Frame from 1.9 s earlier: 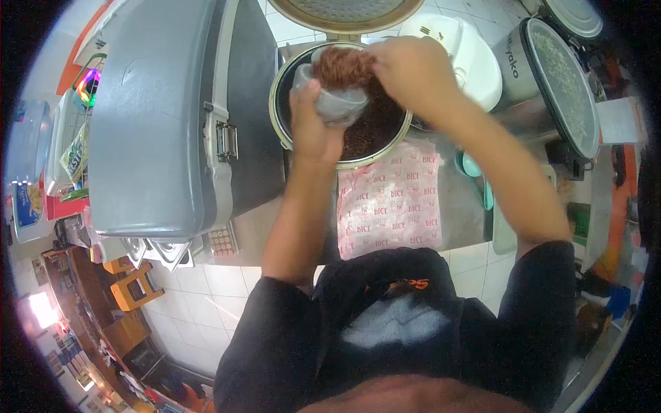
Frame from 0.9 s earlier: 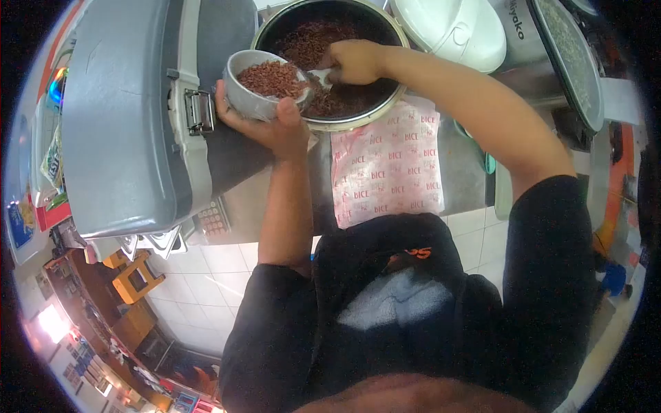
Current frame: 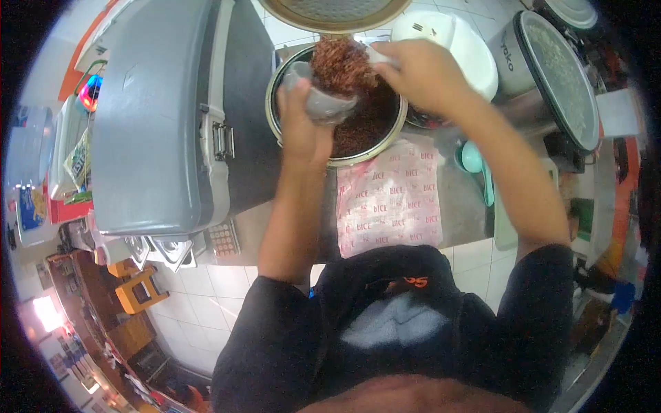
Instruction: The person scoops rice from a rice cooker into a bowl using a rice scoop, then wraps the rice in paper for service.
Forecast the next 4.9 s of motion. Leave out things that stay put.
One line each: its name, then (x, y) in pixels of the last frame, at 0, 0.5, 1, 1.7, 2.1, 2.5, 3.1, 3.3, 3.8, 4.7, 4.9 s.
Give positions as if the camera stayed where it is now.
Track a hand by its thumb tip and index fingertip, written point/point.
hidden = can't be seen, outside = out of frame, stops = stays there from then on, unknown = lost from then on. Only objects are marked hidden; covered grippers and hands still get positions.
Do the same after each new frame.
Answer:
small plastic-lined white bowl: (320, 97) (294, 94) (282, 110) (320, 99) (312, 101) (303, 100) (291, 87) (288, 90) (333, 127) (428, 206) (388, 205)
white rice paddle: (366, 58) (351, 69) (336, 127) (322, 84) (356, 54) (328, 107) (323, 84) (343, 63) hidden hidden hidden
portion of red rice: (290, 98) (296, 86) (286, 103) (320, 90) (314, 93) (304, 88) (287, 81) (290, 83) (334, 126) (429, 209) (422, 208)
left hand: (298, 80)/(305, 68) (260, 93)/(278, 75) (260, 114)/(249, 93) (296, 86)/(309, 73) (286, 96)/(299, 81) (319, 115)/(291, 81) (281, 94)/(265, 66) (265, 93)/(268, 68) (274, 123)/(323, 93) (378, 239)/(371, 196) (378, 240)/(362, 194)
right hand: (385, 74)/(375, 58) (384, 78)/(373, 61) (345, 125)/(345, 116) (360, 105)/(357, 91) (380, 69)/(388, 76) (328, 98)/(352, 116) (354, 78)/(352, 80) (377, 66)/(375, 64) (375, 91)/(358, 78) (445, 210)/(429, 194) (390, 215)/(388, 197)

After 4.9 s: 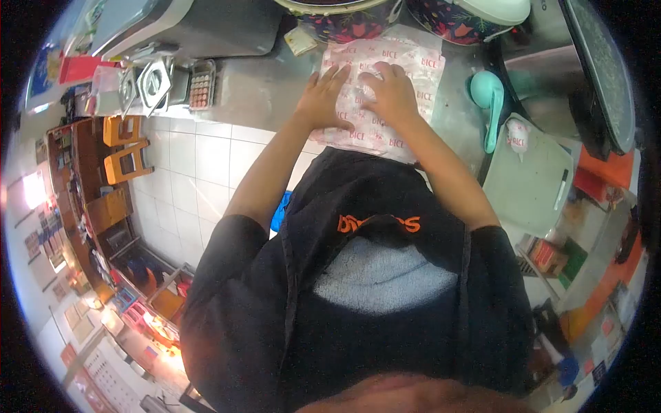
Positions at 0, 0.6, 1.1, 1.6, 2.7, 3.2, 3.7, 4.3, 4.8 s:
small plastic-lined white bowl: (372, 93) (369, 88) (456, 103) (463, 105) stops
portion of red rice: (409, 110) (390, 99) (374, 91) stops
left hand: (349, 127)/(346, 70) (348, 128)/(346, 71) (337, 135)/(337, 128) (345, 124)/(341, 122) (355, 135)/(354, 131) (354, 121)/(353, 118) (350, 116)/(350, 108) (334, 112)/(332, 115) (364, 138)/(377, 123)
right hand: (366, 97)/(368, 73) (359, 88)/(364, 70) (445, 105)/(462, 85) (376, 145)/(383, 125) (395, 144)/(398, 132) (397, 139)/(398, 133) (415, 130)/(412, 128) (423, 119)/(428, 122) (389, 67)/(384, 53)

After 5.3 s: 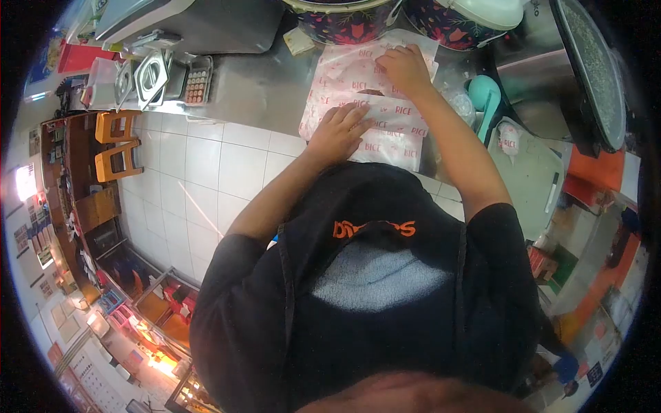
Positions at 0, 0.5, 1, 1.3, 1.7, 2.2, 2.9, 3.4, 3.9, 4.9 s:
pink-printed rice wrapping paper: (368, 93) (369, 93) (361, 108) (367, 108) (369, 106) (371, 108) (392, 121) (451, 141) (485, 133) (516, 142)
right hand: (386, 69)/(382, 66) (382, 67)/(381, 62) (378, 118)/(379, 116) (384, 120)/(385, 116) (396, 104)/(398, 100) (392, 122)/(391, 115) (407, 106)/(402, 98) (430, 137)/(424, 105) (494, 128)/(490, 107) (518, 134)/(529, 133)

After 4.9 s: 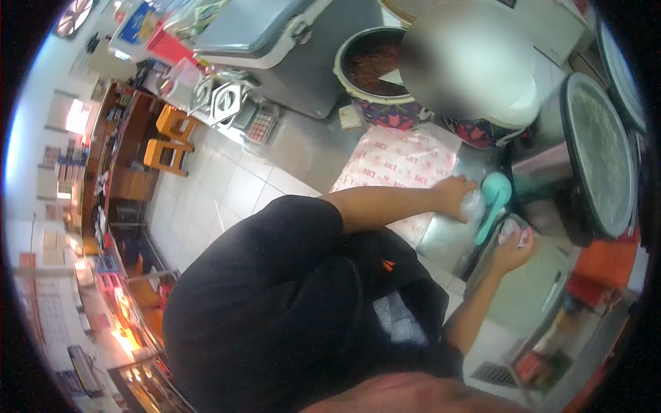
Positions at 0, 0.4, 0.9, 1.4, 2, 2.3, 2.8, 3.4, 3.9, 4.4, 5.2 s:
small plastic-lined white bowl: (472, 204) (386, 108) (335, 57) (347, 45) (345, 37) (350, 22) (374, 33) (357, 37) (355, 38) (353, 33) (373, 44)
white rice paddle: (391, 77) (391, 77) (397, 63) (413, 80) (387, 81) (404, 68) (373, 19) (382, 56) (386, 79) (392, 79) (371, 31)
pink-printed rice wrapping paper: (516, 235) (514, 228) (511, 217) stops
portion of red rice: hidden hidden hidden hidden hidden hidden (374, 30) (363, 36) (360, 35) (356, 31) (367, 40)
left hand: (459, 217)/(473, 185) (367, 117)/(377, 89) (328, 63)/(321, 38) (357, 55)/(334, 22) (341, 32)/(333, 17) (346, 12)/(347, 5) (352, 14)/(373, 14) (355, 30)/(346, 19) (353, 30)/(348, 21) (344, 22)/(342, 13) (347, 27)/(371, 26)
right hand: (519, 228)/(530, 227) (458, 101)/(462, 94) (418, 65)/(420, 69) (420, 64)/(424, 64) (388, 72)/(390, 70) (408, 59)/(411, 58) (391, 22)/(387, 14) (412, 49)/(419, 54) (394, 69)/(396, 70) (392, 68)/(391, 63) (389, 42)/(379, 22)

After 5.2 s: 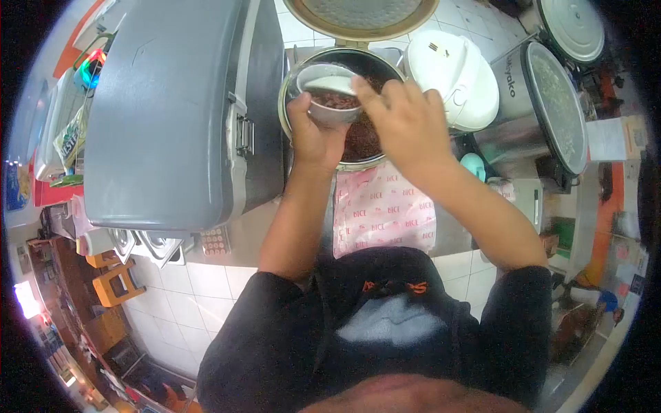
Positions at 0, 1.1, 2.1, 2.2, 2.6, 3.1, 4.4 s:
small plastic-lined white bowl: (329, 95) (301, 112) (297, 100) (297, 101) (297, 93) (310, 86) (323, 84)
white rice paddle: (333, 85) (347, 131) (337, 118) (339, 120) (350, 119) (391, 71) (346, 100)
portion of red rice: (334, 100) (305, 110) (308, 95) (308, 97) (307, 92) (318, 82) hidden
left hand: (301, 92)/(323, 72) (311, 129)/(259, 96) (296, 107)/(281, 81) (294, 109)/(284, 82) (279, 102)/(282, 76) (284, 80)/(298, 66) (336, 102)/(312, 65)
right hand: (385, 107)/(361, 78) (371, 125)/(370, 118) (347, 117)/(353, 111) (348, 121)/(351, 115) (356, 119)/(349, 106) (402, 76)/(395, 60) (348, 89)/(363, 112)

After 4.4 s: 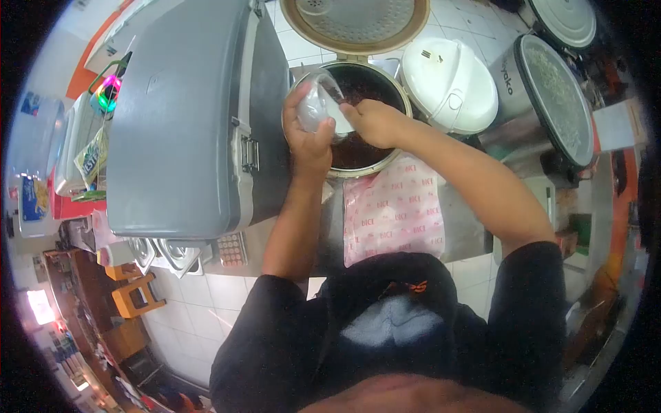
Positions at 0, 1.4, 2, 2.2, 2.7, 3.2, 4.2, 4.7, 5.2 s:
small plastic-lined white bowl: (316, 103) (419, 183) (393, 218) (388, 222) (392, 223) (459, 203) stops
white rice paddle: (340, 116) (337, 140) hidden hidden hidden hidden hidden hidden hidden
pink-printed rice wrapping paper: (393, 212) (393, 212) (393, 212) (393, 212) (393, 212) (396, 221) stops
portion of red rice: hidden (414, 189) hidden hidden hidden (418, 239) stops
left hand: (329, 119)/(305, 86) (354, 177)/(345, 130) (372, 251)/(369, 215) (373, 251)/(368, 214) (379, 243)/(369, 213) (367, 255)/(369, 249) (377, 264)/(382, 251) (391, 258)/(391, 250) (376, 270)/(382, 259)
right hand: (342, 105)/(359, 125) (427, 157)/(399, 148) (389, 230)/(390, 206) (387, 227)/(386, 210) (390, 231)/(388, 215) (449, 204)/(458, 183) (439, 245)/(435, 242) (442, 243)/(441, 240) (447, 248)/(442, 243)

